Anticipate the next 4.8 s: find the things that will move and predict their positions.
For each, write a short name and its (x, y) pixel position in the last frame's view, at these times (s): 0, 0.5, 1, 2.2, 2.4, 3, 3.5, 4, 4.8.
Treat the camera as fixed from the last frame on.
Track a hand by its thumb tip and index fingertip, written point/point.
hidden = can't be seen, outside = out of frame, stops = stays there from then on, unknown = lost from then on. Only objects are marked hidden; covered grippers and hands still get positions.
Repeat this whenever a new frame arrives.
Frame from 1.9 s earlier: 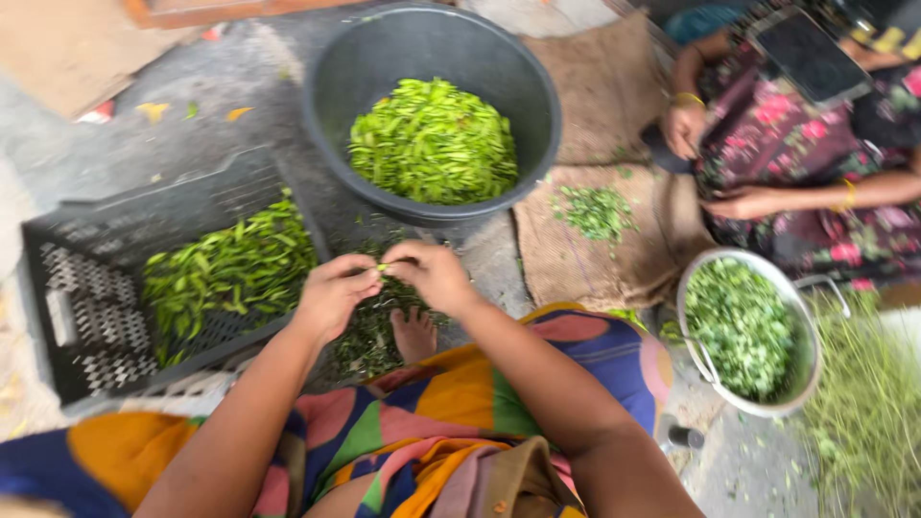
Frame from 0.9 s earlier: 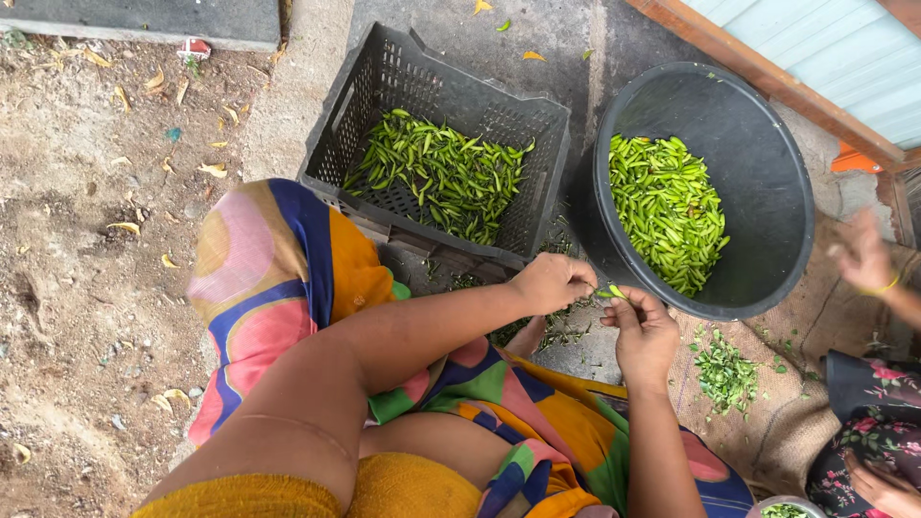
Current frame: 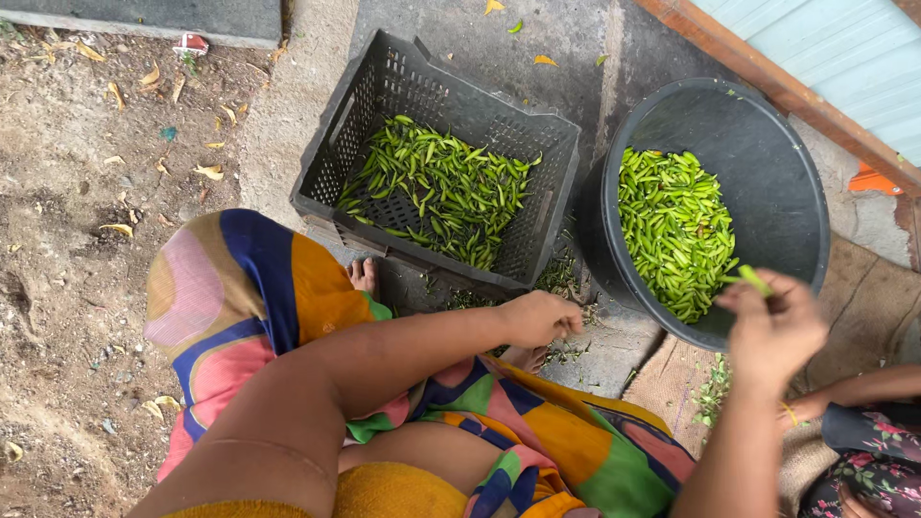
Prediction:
left hand: (573, 338)/(577, 329) (481, 213)/(466, 210) (485, 261)/(494, 232) (482, 294)/(478, 288) (491, 301)/(490, 291) (454, 290)/(445, 284) (447, 276)/(464, 268) (442, 278)/(453, 265) (435, 272)/(443, 261)
right hand: (752, 276)/(756, 270) (590, 387)/(585, 342) (649, 221)/(690, 194) (617, 272)/(616, 283) (608, 267)/(607, 274) (610, 261)/(608, 269) stops

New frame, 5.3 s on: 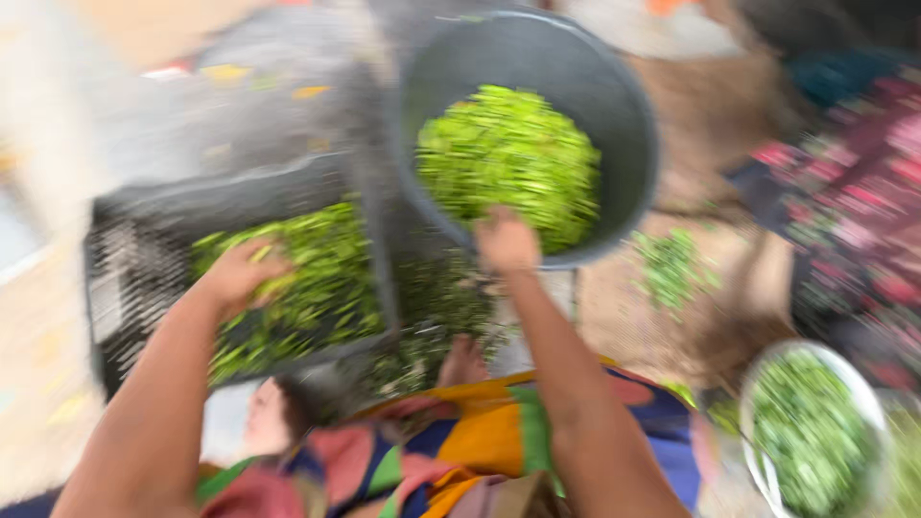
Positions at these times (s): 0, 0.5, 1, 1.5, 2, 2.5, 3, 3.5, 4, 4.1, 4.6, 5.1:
handful of green chilies: (273, 273) (326, 259) (381, 279) (420, 302) (410, 301) (412, 301) (407, 296) (426, 311) (411, 302) (412, 299) (398, 310) (427, 316)
left hand: (302, 259)/(300, 237) (341, 250)/(331, 232) (399, 272)/(392, 264) (431, 284)/(431, 272) (406, 272)/(408, 273) (402, 277)/(407, 278) (399, 269)/(401, 270) (426, 290)/(425, 289) (409, 275)/(409, 275) (409, 276)/(409, 275) (399, 289)/(399, 286) (426, 296)/(429, 290)
right hand: (479, 221)/(491, 207) (387, 237)/(380, 226) (423, 245)/(420, 239) (441, 325)/(430, 321) (452, 307)/(450, 299) (434, 307)/(437, 305) (475, 283)/(474, 282) (438, 311)/(442, 309) (475, 282)/(478, 285) (474, 285)/(479, 286) (468, 297)/(471, 299) (485, 290)/(486, 291)

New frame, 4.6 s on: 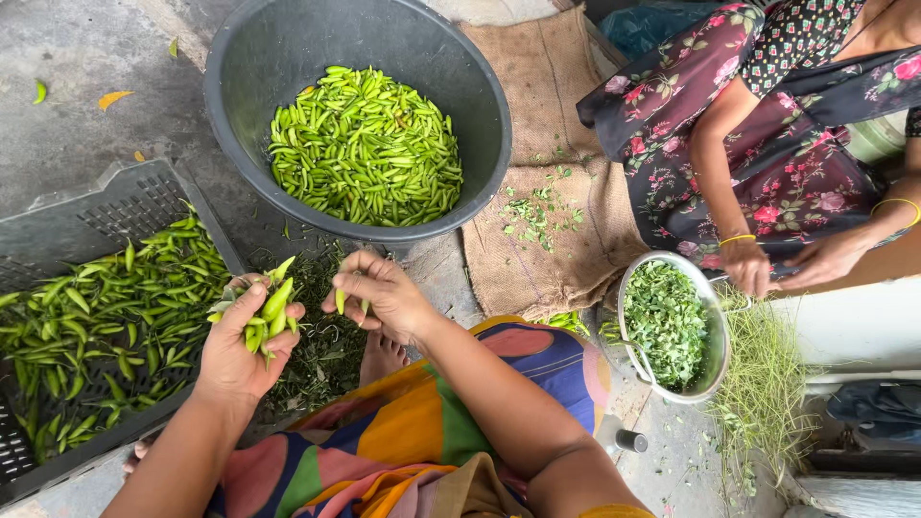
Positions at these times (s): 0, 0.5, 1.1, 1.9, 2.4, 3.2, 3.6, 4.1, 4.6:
handful of green chilies: (265, 311) (297, 308) (305, 312) (313, 317) (307, 309) (318, 320) (302, 322) (301, 316) (310, 315)
left hand: (259, 288)/(259, 285) (290, 286)/(293, 280) (300, 284)/(316, 270) (316, 283)/(315, 273) (311, 279)/(313, 273) (333, 298)/(332, 286) (312, 291)/(327, 274) (315, 286)/(327, 261) (329, 290)/(334, 280)
right hand: (338, 276)/(342, 278) (357, 266)/(359, 267) (340, 271)/(337, 270) (328, 299)/(323, 288) (333, 280)/(339, 280) (329, 277)/(336, 270) (337, 281)/(328, 267) (334, 275)/(331, 273) (348, 262)/(347, 263)

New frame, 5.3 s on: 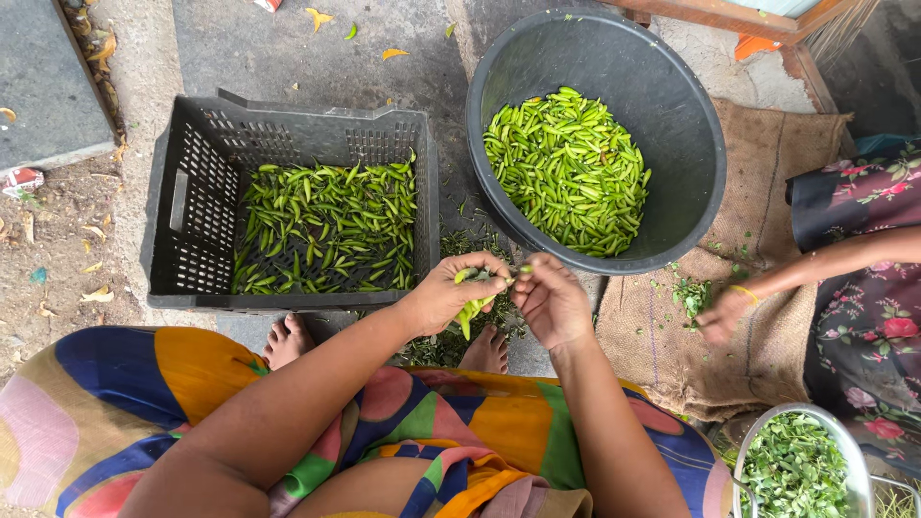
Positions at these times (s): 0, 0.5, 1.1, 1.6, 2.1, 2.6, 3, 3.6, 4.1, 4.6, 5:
handful of green chilies: (472, 296) (473, 292) (471, 300) (471, 299) (471, 297) (470, 298) (470, 298) (455, 335) (472, 301) (468, 292) (472, 285)
left hand: (502, 282)/(507, 280) (499, 272)/(508, 267) (502, 290)/(506, 286) (503, 287)/(522, 263) (502, 282)/(517, 264) (503, 286)/(503, 282) (502, 279)/(503, 278) (482, 311)/(495, 288) (486, 285)/(500, 271) (493, 275)/(502, 269) (499, 281)/(501, 277)
right hand: (536, 263)/(529, 261) (526, 270)/(529, 265) (532, 267)/(529, 265) (533, 266)/(525, 261) (517, 275)/(519, 273) (516, 267)/(523, 269) (528, 263)/(536, 271) (488, 313)/(464, 298) (533, 270)/(535, 261) stops

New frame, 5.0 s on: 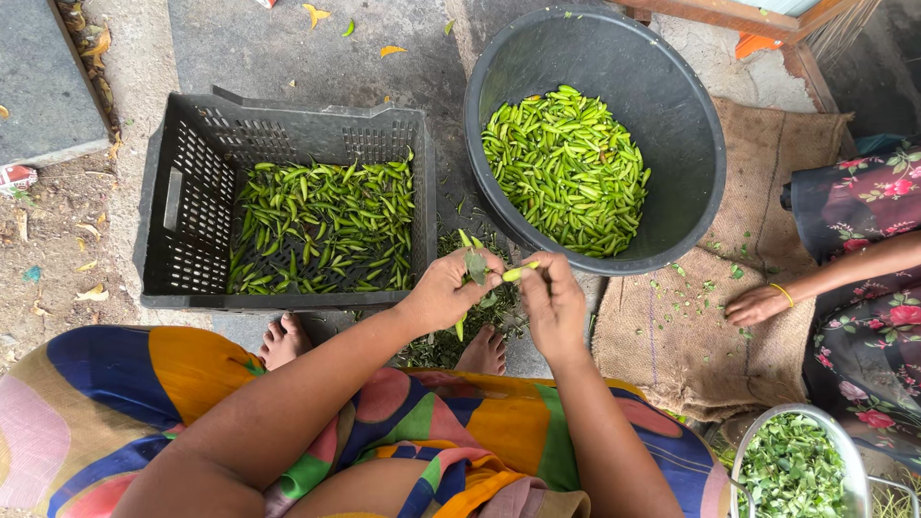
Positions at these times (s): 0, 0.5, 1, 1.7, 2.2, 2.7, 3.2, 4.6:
handful of green chilies: (469, 285) (470, 310) (467, 311) (468, 302) (471, 310) (468, 310) (462, 298) (460, 293)
left hand: (496, 281)/(499, 277) (500, 290)/(507, 294) (500, 288)/(505, 295) (498, 284)/(503, 284) (502, 298)/(516, 248) (491, 282)/(501, 269) (483, 284)/(485, 282) (479, 255)/(485, 267)
right hand: (527, 271)/(529, 266) (527, 264)/(518, 266) (524, 267)/(519, 267) (524, 266)/(519, 266) (510, 285)/(507, 275) (504, 280)/(501, 279) (513, 277)/(521, 272) (554, 247)/(554, 254)

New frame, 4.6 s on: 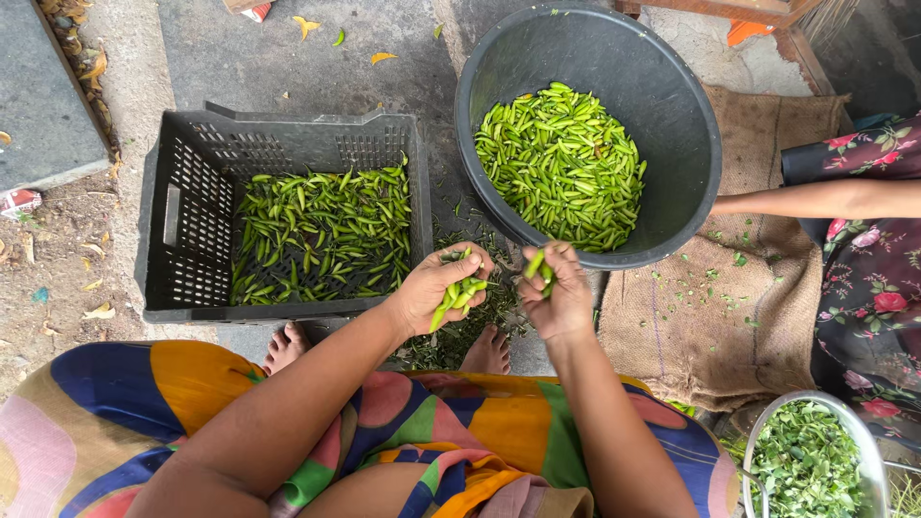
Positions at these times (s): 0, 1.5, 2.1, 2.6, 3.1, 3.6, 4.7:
handful of green chilies: (458, 294) (471, 307) (469, 307) (464, 300) (465, 300) (468, 304) (469, 307)
left hand: (475, 255)/(482, 267) (493, 282)/(498, 294) (492, 280)/(495, 295) (481, 261)/(500, 282) (489, 268)/(500, 285) (501, 279)/(505, 290) (505, 278)/(512, 278)
right hand: (550, 243)/(550, 250) (513, 278)/(513, 276) (498, 276)/(502, 279) (524, 264)/(519, 252) (517, 271)/(517, 264) (518, 265)/(513, 261) (516, 274)/(515, 270)

